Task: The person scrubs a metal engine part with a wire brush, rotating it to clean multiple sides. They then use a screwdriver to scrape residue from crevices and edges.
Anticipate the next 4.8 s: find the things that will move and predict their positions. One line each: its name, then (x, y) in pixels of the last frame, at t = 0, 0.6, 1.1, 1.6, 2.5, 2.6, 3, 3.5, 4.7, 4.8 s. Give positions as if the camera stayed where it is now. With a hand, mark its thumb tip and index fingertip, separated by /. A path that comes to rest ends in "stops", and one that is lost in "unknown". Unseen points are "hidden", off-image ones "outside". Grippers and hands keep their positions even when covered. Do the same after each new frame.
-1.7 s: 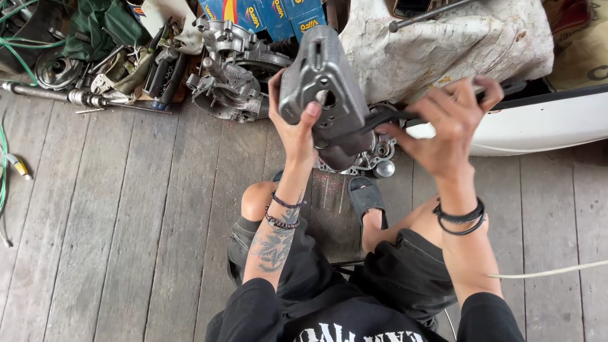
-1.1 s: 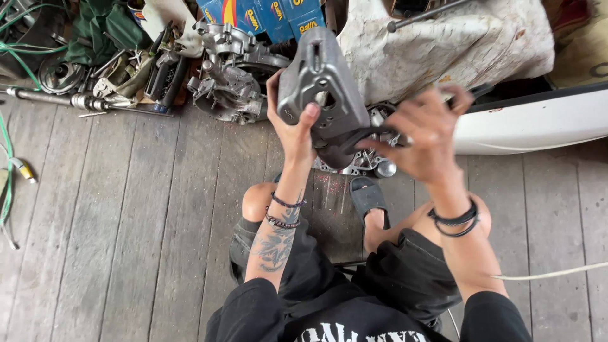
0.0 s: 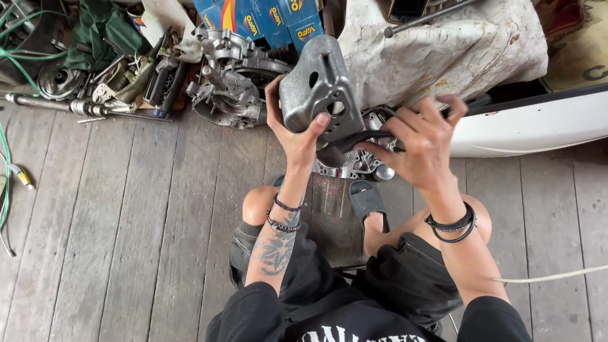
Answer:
black-handled wire brush: (404, 129) (430, 105) (408, 119) (400, 122) (404, 120) (400, 124) (393, 126) (397, 124) (393, 128) (392, 129)
left hand: (322, 116)/(289, 79) (321, 107)/(284, 79) (340, 108)/(294, 87) (341, 116)/(286, 90) (345, 118)/(286, 91) (341, 117)/(285, 91) (335, 121)/(289, 96) (334, 119)/(290, 94) (329, 120)/(293, 93) (329, 119)/(293, 93)
right hand: (353, 143)/(384, 128) (378, 115)/(410, 104) (360, 134)/(390, 121) (351, 136)/(385, 129) (360, 129)/(393, 126) (354, 134)/(388, 129) (359, 134)/(387, 132) (353, 132)/(386, 131) (355, 142)/(386, 131) (353, 143)/(385, 132)

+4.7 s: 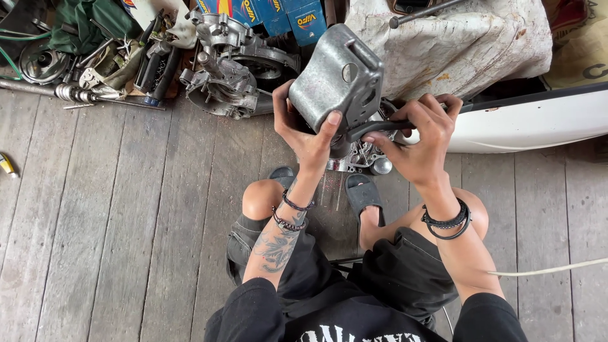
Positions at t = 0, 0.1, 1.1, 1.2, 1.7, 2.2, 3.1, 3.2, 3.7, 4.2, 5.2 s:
grey metal engine housing: (337, 87) (335, 88) (342, 106) (353, 111) (366, 128) (371, 132) (384, 153) (380, 154) (365, 156) (363, 159) (337, 82)
black-handled wire brush: (401, 123) (399, 125) (443, 91) (403, 97) (407, 155) (409, 196) hidden hidden hidden hidden (386, 114)
left hand: (335, 114)/(297, 84) (335, 113)/(297, 84) (300, 96)/(319, 73) (307, 94)/(331, 72) (311, 78)/(339, 82) (315, 96)/(336, 88) (351, 101)/(384, 100) (348, 99)/(381, 100) (349, 98)/(362, 108) (347, 103)/(371, 114) (351, 108)/(303, 80)
right hand: (361, 137)/(393, 126) (359, 138)/(392, 127) (431, 87)/(437, 93) (408, 100)/(402, 102) (381, 151)/(388, 109) (385, 161)/(381, 124) (388, 137)/(398, 121) (388, 137)/(398, 123) (384, 126)/(397, 128) (381, 143)/(394, 142) (377, 123)/(382, 117)

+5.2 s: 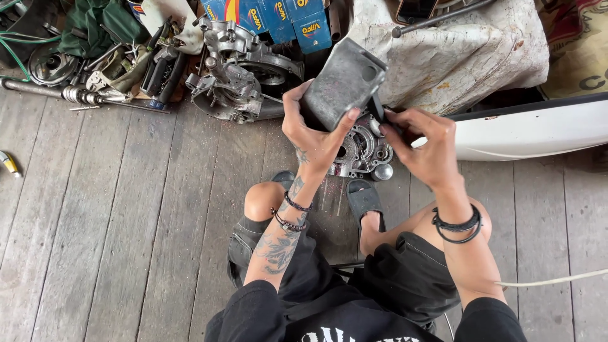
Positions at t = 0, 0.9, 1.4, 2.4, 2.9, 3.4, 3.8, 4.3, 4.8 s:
grey metal engine housing: (343, 85) (356, 102) (354, 96) (354, 89) (347, 88) (338, 87) (359, 96) (332, 89) (333, 99)
black-handled wire brush: (389, 118) (425, 134) (403, 142) (422, 129) (406, 125) (415, 123) (417, 125) (418, 137) (405, 123)
left hand: (357, 111)/(310, 84) (381, 128)/(343, 98) (367, 125)/(321, 94) (370, 110)/(325, 89) (369, 108)/(324, 90) (350, 102)/(311, 85) (376, 121)/(334, 94) (337, 102)/(295, 80) (322, 102)/(299, 84)
right hand: (381, 126)/(385, 121) (396, 126)/(408, 127) (397, 117)/(389, 142) (394, 109)/(402, 121) (385, 115)/(388, 115) (383, 115)/(386, 118) (403, 114)/(406, 139) (411, 138)/(406, 138) (396, 120)/(392, 119)

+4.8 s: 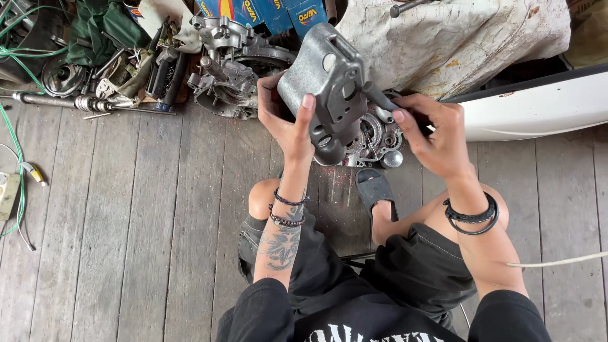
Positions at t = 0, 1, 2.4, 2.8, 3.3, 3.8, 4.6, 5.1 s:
grey metal engine housing: (325, 91) (340, 108) (355, 88) (365, 94) (348, 91) (376, 109) (388, 109) (418, 86)
black-handled wire brush: (404, 111) (422, 108) (433, 99) (435, 100) (437, 105) (411, 62) (430, 53) (490, 43)
left hand: (312, 96)/(289, 78) (316, 83)/(314, 85) (329, 87)/(335, 111) (366, 107)/(357, 115) (371, 110)/(348, 114) (350, 97)/(342, 93) (382, 123)/(384, 103) (353, 121)/(366, 77)
right hand: (393, 108)/(390, 108) (396, 116)/(414, 112) (393, 102)/(420, 98) (400, 85)/(418, 104) (403, 94)/(416, 110) (365, 132)/(396, 71) (394, 117)/(412, 75) (421, 107)/(457, 62)

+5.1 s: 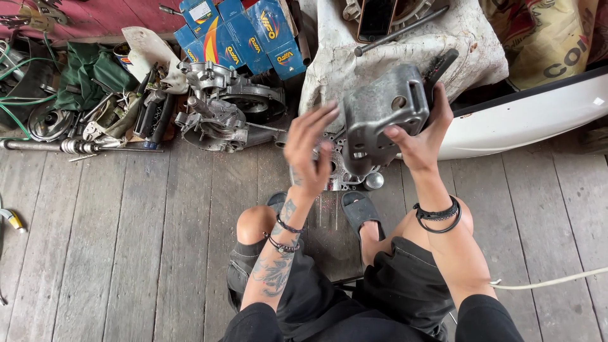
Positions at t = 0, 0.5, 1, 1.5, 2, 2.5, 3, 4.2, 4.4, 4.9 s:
grey metal engine housing: (382, 114) (464, 99) (433, 114) (372, 145) (423, 115) (398, 139) (403, 132) (371, 146) (369, 146) (386, 141)
black-handled wire brush: (435, 76) (422, 74) (411, 73) (401, 71) (416, 66) (433, 59) (426, 57) (400, 80) (398, 80) (420, 64)
left hand: (327, 146)/(335, 109) (393, 169)/(399, 134) (363, 171)/(387, 138) (346, 184)/(348, 103) (352, 209)/(384, 136) (353, 195)/(381, 133) (367, 166)/(377, 147) (347, 149)/(346, 129) (350, 151)/(348, 134) (359, 156)/(353, 112)
right hand: (386, 131)/(413, 92) (548, 90)/(519, 43) (508, 88)/(470, 47) (409, 96)/(387, 89) (449, 77)/(407, 74) (442, 80)/(402, 82) (444, 72)/(398, 73) (394, 123)/(400, 93) (394, 124)/(401, 95) (419, 102)/(401, 81)

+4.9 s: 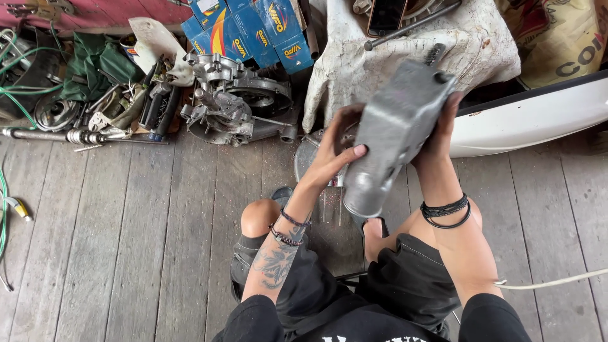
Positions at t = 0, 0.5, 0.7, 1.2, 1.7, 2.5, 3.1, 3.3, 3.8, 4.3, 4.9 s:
grey metal engine housing: (396, 135) (369, 128) (345, 119) (325, 99) (323, 98) (277, 101) (265, 99) (274, 103) (299, 97) (291, 100) (299, 104)
black-handled wire brush: (434, 57) (462, 83) (423, 103) (392, 118) (394, 123) (359, 141) (363, 137) (398, 124) (395, 125) (405, 123) (435, 110)
left hand: (369, 149)/(364, 105) (357, 137)/(352, 111) (339, 129)/(326, 100) (341, 127)/(290, 86) (347, 133)/(288, 87) (320, 118)/(252, 106) (287, 124)/(237, 122) (271, 109)/(242, 104) (311, 110)/(278, 91) (306, 115)/(271, 96) (292, 118)/(264, 105)
right hand: (432, 96)/(413, 75) (487, 81)/(447, 59) (422, 96)/(401, 109) (378, 120)/(381, 118) (370, 134)/(390, 120) (351, 137)/(365, 164) (351, 132)/(363, 142) (376, 116)/(388, 120) (357, 151)/(375, 135) (360, 156)/(380, 135) (394, 137)/(409, 119)

